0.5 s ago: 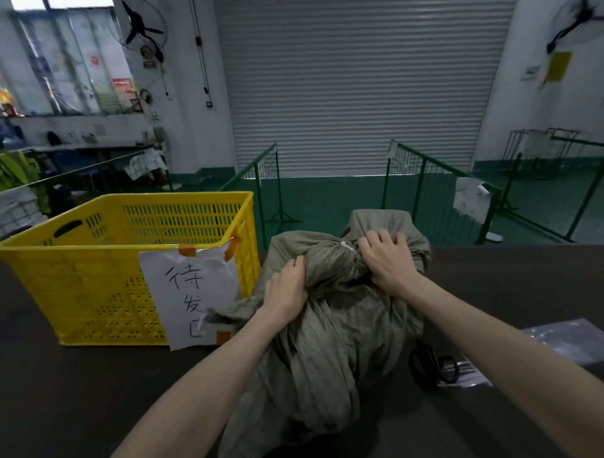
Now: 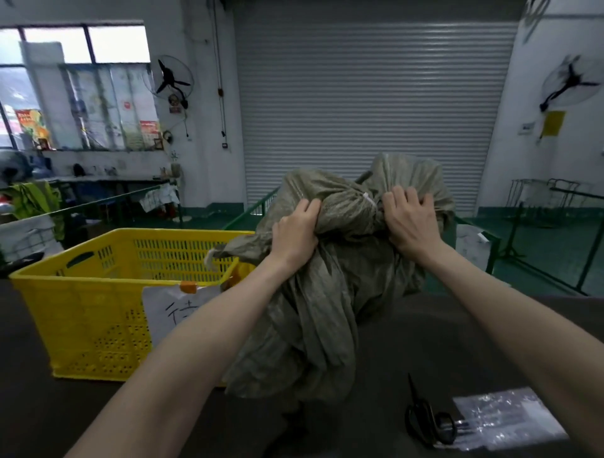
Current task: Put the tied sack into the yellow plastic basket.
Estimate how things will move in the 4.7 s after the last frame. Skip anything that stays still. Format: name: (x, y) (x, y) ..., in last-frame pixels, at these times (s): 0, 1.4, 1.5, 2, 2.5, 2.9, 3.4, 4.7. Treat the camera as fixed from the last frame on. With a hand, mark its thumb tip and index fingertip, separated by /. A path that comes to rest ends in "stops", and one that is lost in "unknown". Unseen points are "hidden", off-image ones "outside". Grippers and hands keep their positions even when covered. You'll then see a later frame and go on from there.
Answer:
tied gray-green woven sack: (335, 255) (128, 256) (135, 261) (139, 276) (131, 275) (128, 259) (139, 250) (134, 258)
left hand: (307, 231)/(315, 209) (97, 213)/(111, 200) (111, 227)/(124, 214) (122, 256)/(121, 238) (99, 290)/(101, 256) (83, 233)/(100, 208) (117, 198)/(126, 195) (107, 254)/(101, 271)
right hand: (401, 213)/(396, 204) (182, 225)/(174, 211) (189, 237)/(182, 224) (188, 268)/(174, 254) (183, 269)/(174, 257) (187, 276)/(179, 262) (193, 268)/(186, 257) (159, 278)/(162, 285)

